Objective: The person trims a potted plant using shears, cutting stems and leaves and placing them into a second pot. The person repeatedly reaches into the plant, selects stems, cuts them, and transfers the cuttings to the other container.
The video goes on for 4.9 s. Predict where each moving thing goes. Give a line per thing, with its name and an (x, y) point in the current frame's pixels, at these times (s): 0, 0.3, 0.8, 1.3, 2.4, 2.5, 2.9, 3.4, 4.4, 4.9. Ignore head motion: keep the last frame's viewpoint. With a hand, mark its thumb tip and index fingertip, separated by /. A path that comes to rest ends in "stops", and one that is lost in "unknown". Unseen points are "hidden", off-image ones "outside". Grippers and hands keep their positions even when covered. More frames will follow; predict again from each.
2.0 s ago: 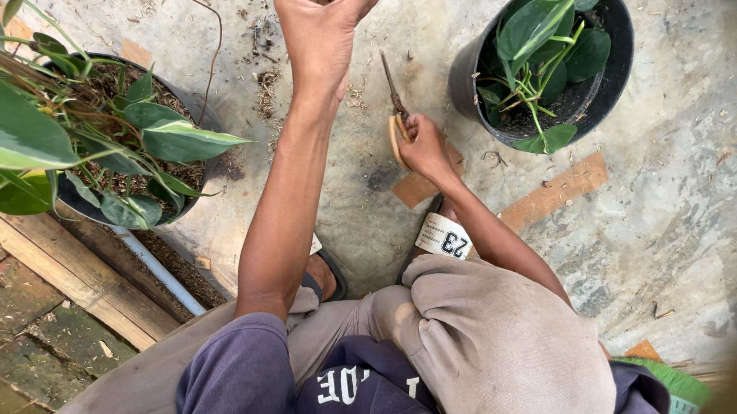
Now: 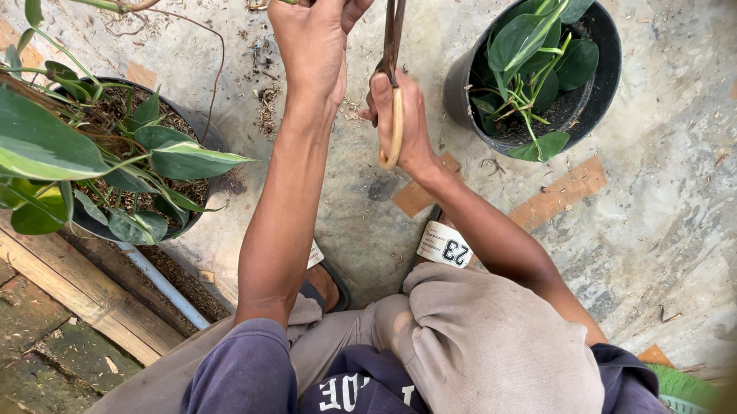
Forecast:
metal shears with a tan handle: (390, 75) (390, 73) (383, 81) (378, 83) (371, 124) (374, 121) (367, 117) stops
single-leaf stem cutting: hidden hidden hidden hidden (420, 32) (420, 32) (422, 33) (464, 73) (554, 37) (554, 37)
trailing vine with variegated leaves: (286, 2) (287, 5) (283, 7) (285, 8) (264, 9) hidden hidden hidden hidden hidden
right hand: (379, 82)/(375, 103) (378, 67)/(374, 97) (367, 79)/(366, 104) (362, 81)/(364, 109) (365, 139)/(385, 123) (373, 137)/(389, 115) (348, 9)/(359, 1) (536, 57)/(525, 46) unknown

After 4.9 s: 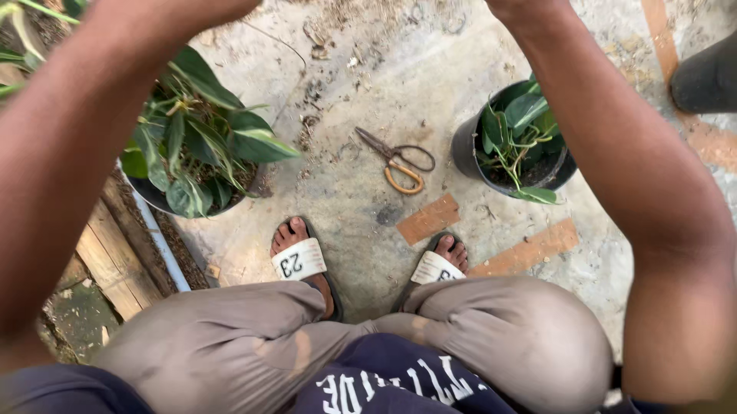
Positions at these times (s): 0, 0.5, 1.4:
metal shears with a tan handle: (391, 155) (391, 155) (401, 124)

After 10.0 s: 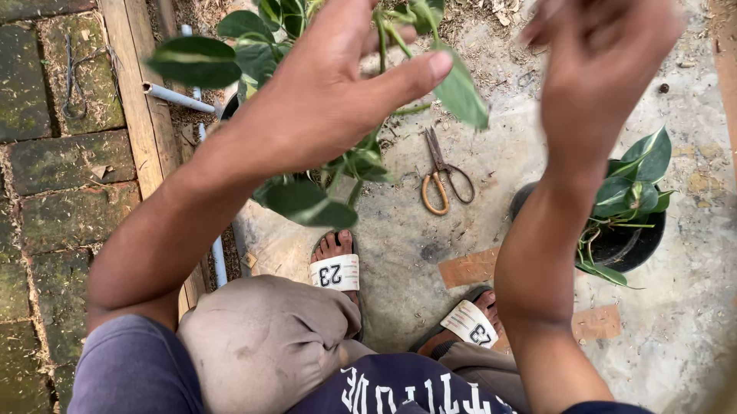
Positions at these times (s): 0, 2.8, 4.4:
trailing vine with variegated leaves: (397, 32) (306, 85) (219, 121)
right hand: outside (307, 8)/(311, 11) (249, 95)/(218, 33)

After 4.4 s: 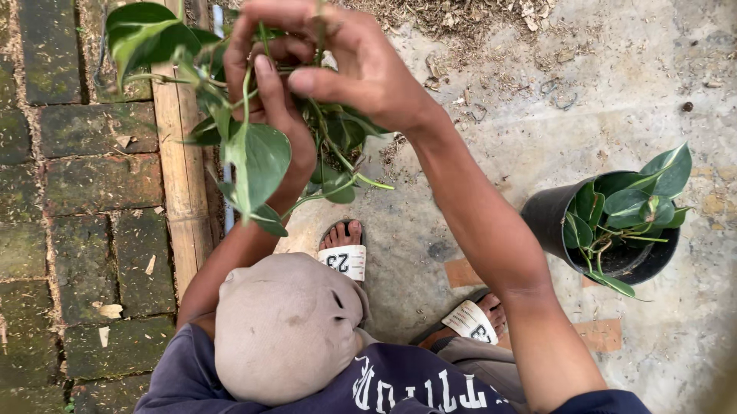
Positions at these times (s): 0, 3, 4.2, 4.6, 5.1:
trailing vine with variegated leaves: (259, 98) (367, 47) (475, 84) (502, 106) (527, 91)
left hand: (271, 68)/(260, 30) (406, 60)/(378, 47) (448, 108)/(444, 95) (517, 98)/(517, 93) (531, 87)/(526, 82)
right hand: (297, 73)/(273, 10) (396, 34)/(387, 36) (555, 82)/(544, 61) (567, 97)/(555, 84) (513, 124)/(507, 125)

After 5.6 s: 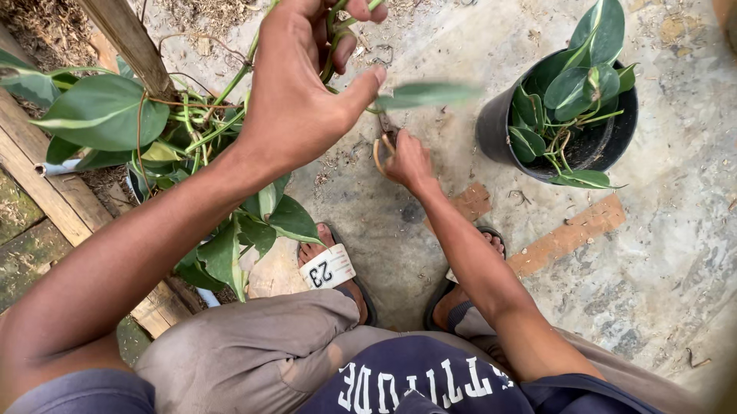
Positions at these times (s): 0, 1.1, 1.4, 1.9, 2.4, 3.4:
metal shears with a tan handle: (387, 129) (377, 98) (380, 88) (385, 77) (391, 83) (386, 93)
trailing vine with variegated leaves: (336, 37) (327, 5) (337, 11) (345, 24) (364, 11) (369, 20)
left hand: (383, 79)/(360, 21) outside (363, 7)/(361, 3) (373, 23)/(375, 4) (349, 22)/outside (361, 20)/(366, 1)
right hand: (392, 147)/(397, 134) (375, 136)/(365, 113) (377, 128)/(367, 113) (381, 106)/(363, 115) (389, 93)/(370, 114) (385, 100)/(362, 131)

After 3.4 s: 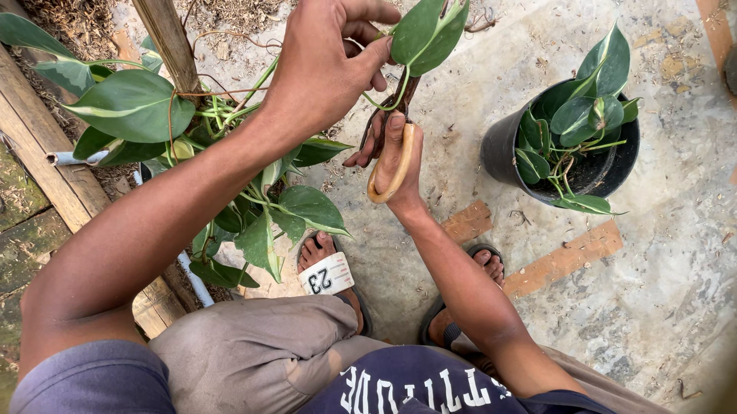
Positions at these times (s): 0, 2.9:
metal shears with a tan handle: (402, 109) (477, 76)
trailing vine with variegated leaves: (394, 40) (372, 44)
right hand: (402, 116)/(375, 144) (423, 30)/(434, 21)

